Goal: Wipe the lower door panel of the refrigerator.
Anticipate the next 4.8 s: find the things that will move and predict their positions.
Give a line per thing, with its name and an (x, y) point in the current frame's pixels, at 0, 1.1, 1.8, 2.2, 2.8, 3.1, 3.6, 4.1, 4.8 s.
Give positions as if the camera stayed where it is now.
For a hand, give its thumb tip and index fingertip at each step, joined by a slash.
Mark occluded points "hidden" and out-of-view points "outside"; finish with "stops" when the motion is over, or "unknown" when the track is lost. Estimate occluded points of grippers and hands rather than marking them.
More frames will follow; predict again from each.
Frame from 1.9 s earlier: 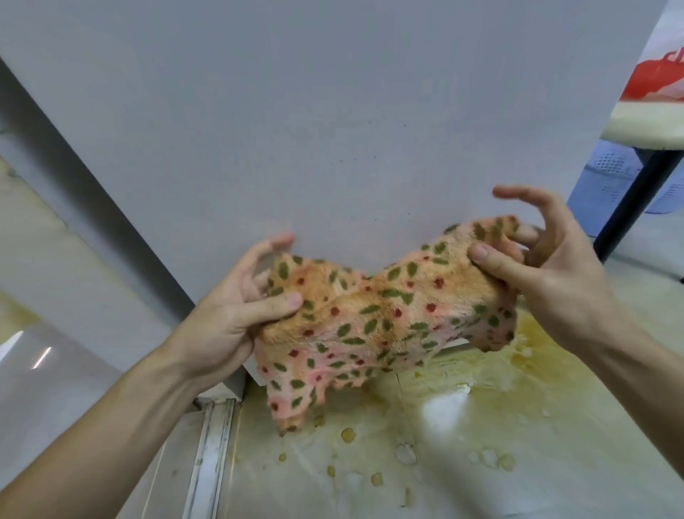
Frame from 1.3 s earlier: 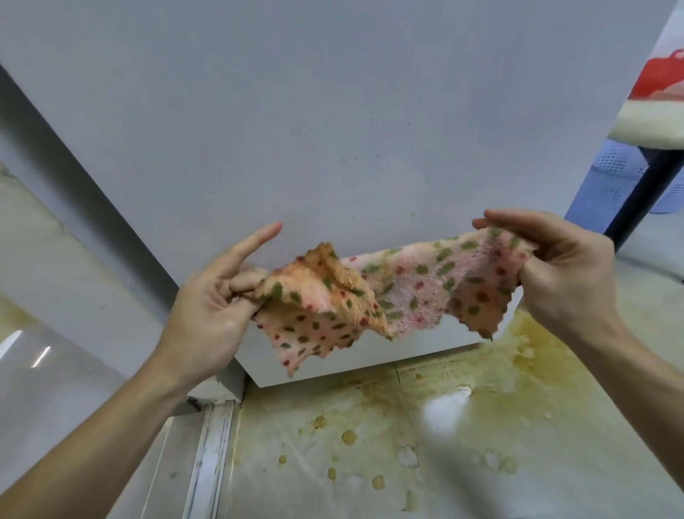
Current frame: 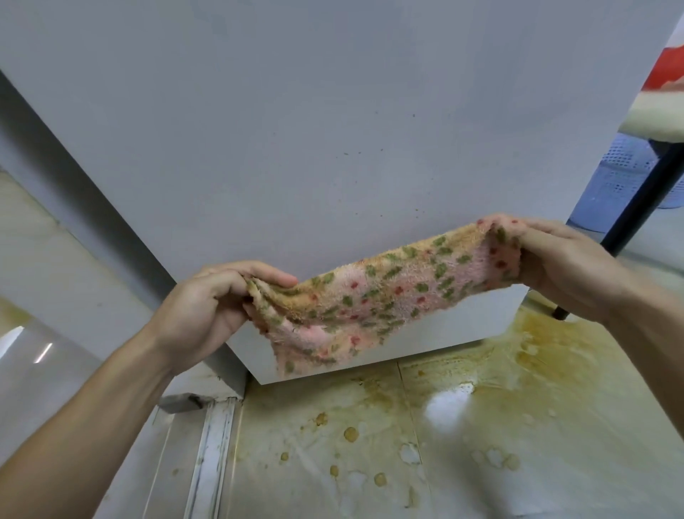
pink floral rag: (385, 294) (351, 326) (344, 301) (314, 311) (284, 237) (268, 222) (99, 74) (231, 234) (294, 283)
left hand: (246, 287)/(290, 287) (338, 275)/(365, 264) (289, 296)/(272, 278) (264, 295)/(262, 277) (215, 230)/(209, 224) (119, 211)/(108, 183) (22, 186)/outside (56, 201)/(14, 142) (151, 215)/(105, 158)
right hand: (497, 217)/(461, 230) (411, 319)/(405, 365) (363, 290)/(366, 280) (349, 295)/(351, 279) (266, 273)/(251, 241) (240, 260)/(226, 215) (74, 151)/(35, 69) (238, 274)/(195, 233) (285, 311)/(266, 278)

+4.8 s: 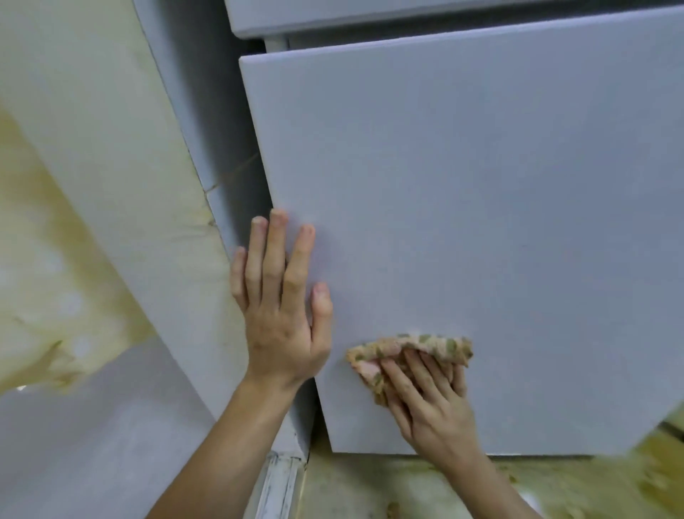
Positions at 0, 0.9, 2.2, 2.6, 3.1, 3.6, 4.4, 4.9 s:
pink floral rag: (409, 355) (502, 327) (618, 299) outside (671, 359) outside outside (579, 393)
left hand: (313, 275)/(295, 223) (396, 267)/(388, 208) (518, 265)/(535, 205) (575, 262)/(602, 201) (596, 257)/(629, 195) (595, 257)/(623, 197) (491, 345)/(521, 305) (464, 359)/(484, 317)
right hand: (390, 382)/(387, 347) (477, 352)/(486, 311) (591, 332)/(610, 287) (674, 285)/outside (635, 385)/(660, 347) outside outside (546, 414)/(551, 379)

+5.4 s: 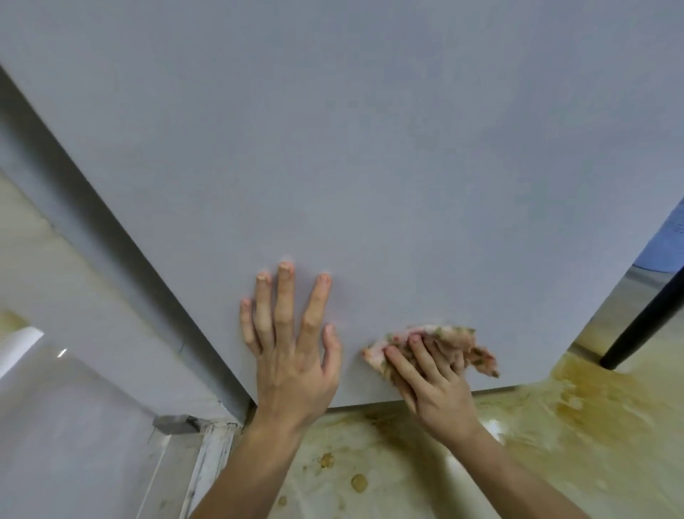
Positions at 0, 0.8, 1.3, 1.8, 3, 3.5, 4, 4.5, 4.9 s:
pink floral rag: (427, 348) (401, 236) (469, 70) (344, 344) (219, 239) (383, 316) (424, 294) (500, 265) (467, 373)
left hand: (324, 321)/(316, 274) (297, 297)/(282, 240) (266, 293)/(249, 235) (222, 318)/(209, 264) (172, 316)/(131, 258) (276, 321)/(262, 268) (300, 312)/(294, 256) (313, 316)/(319, 258) (326, 321)/(327, 263)
right hand: (396, 366)/(390, 338) (361, 269)/(364, 232) (458, 104)/(492, 25) (353, 364)/(310, 346) (229, 268)/(183, 234) (403, 326)/(360, 305) (431, 322)/(412, 284) (507, 290)/(514, 239) (490, 398)/(453, 364)

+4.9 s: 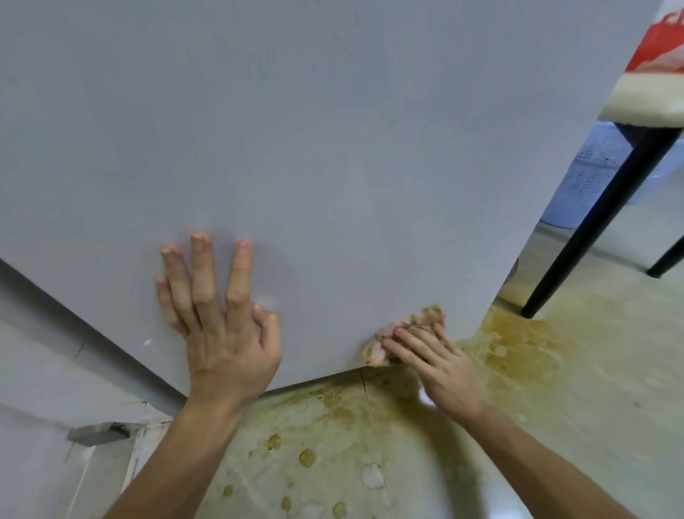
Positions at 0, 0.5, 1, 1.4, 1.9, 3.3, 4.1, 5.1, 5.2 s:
pink floral rag: (404, 337) (459, 296) (360, 345) (306, 344) (320, 370) (244, 347) (253, 334) (330, 166) (325, 168)
left hand: (248, 301)/(236, 236) (302, 297)/(318, 244) (204, 320)/(192, 265) (178, 336)/(148, 286) (165, 346)/(134, 298) (93, 336)/(70, 287) (58, 311)/(5, 260) (204, 275)/(153, 215) (204, 275)/(158, 213)
right hand: (426, 358)/(390, 330) (442, 315)/(456, 293) (335, 349)/(379, 335) (284, 369)/(290, 328) (332, 392)/(299, 374) (275, 349)/(223, 340) (275, 341)/(229, 334) (343, 186)/(301, 173) (323, 188)/(289, 165)

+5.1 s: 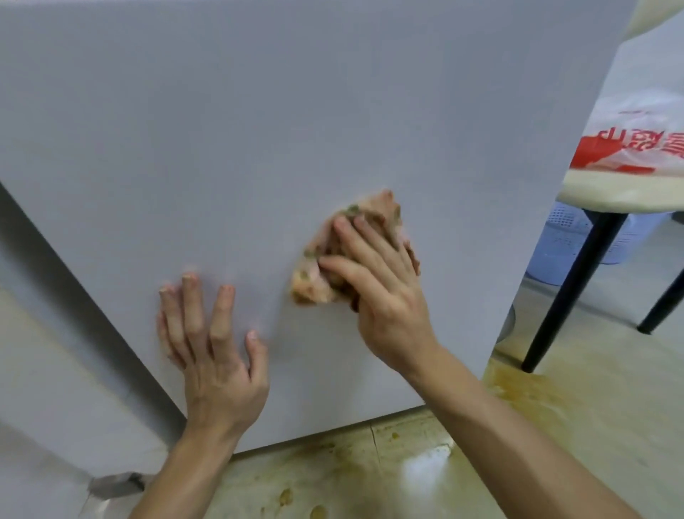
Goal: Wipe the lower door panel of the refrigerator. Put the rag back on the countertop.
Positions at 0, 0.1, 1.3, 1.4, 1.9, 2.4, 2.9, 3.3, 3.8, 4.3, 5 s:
pink floral rag: (353, 248) (349, 250) (400, 378) (389, 381) (348, 492) hidden hidden hidden hidden hidden hidden
left hand: (247, 329)/(219, 283) (247, 329)/(224, 281) (296, 353)/(292, 306) (312, 371)/(317, 330) (319, 466)/(332, 457) unknown
right hand: (362, 263)/(330, 252) (347, 264)/(322, 247) (425, 398)/(403, 371) (411, 400)/(394, 371) (356, 469)/(354, 464) unknown

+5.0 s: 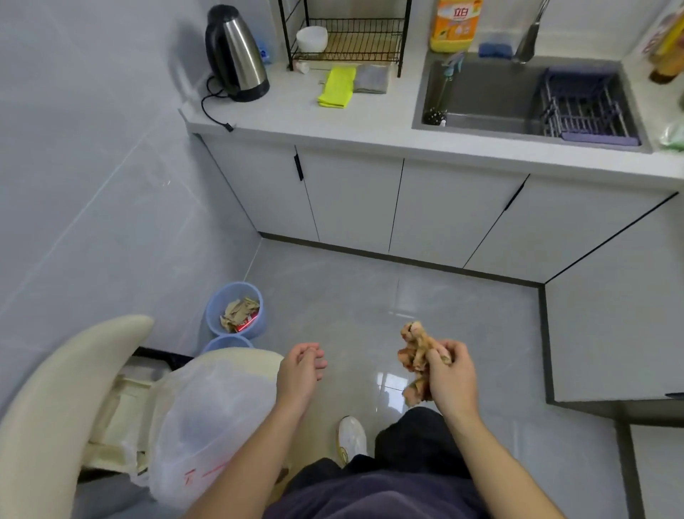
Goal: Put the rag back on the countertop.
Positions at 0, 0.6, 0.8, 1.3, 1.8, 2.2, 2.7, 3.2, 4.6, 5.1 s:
pink floral rag: (418, 358) (404, 200) (401, 164) (366, 95) (366, 84) (377, 71) (377, 74) (370, 41) (362, 112) (360, 100)
left hand: (308, 354)/(320, 349) (332, 212)/(339, 208) (345, 174)/(353, 171) (367, 99)/(367, 106) (363, 86)/(361, 100) (368, 62)/(365, 78) (351, 73)/(351, 73) (329, 35)/(337, 35) (324, 120)/(318, 122) (333, 102)/(335, 104)
right hand: (430, 352)/(430, 349) (415, 193)/(413, 188) (411, 155)/(409, 153) (375, 82)/(365, 88) (377, 58)/(376, 82) (381, 45)/(390, 65) (404, 68)/(398, 55) (417, 19)/(417, 17) (396, 123)/(405, 129) (387, 103)/(388, 98)

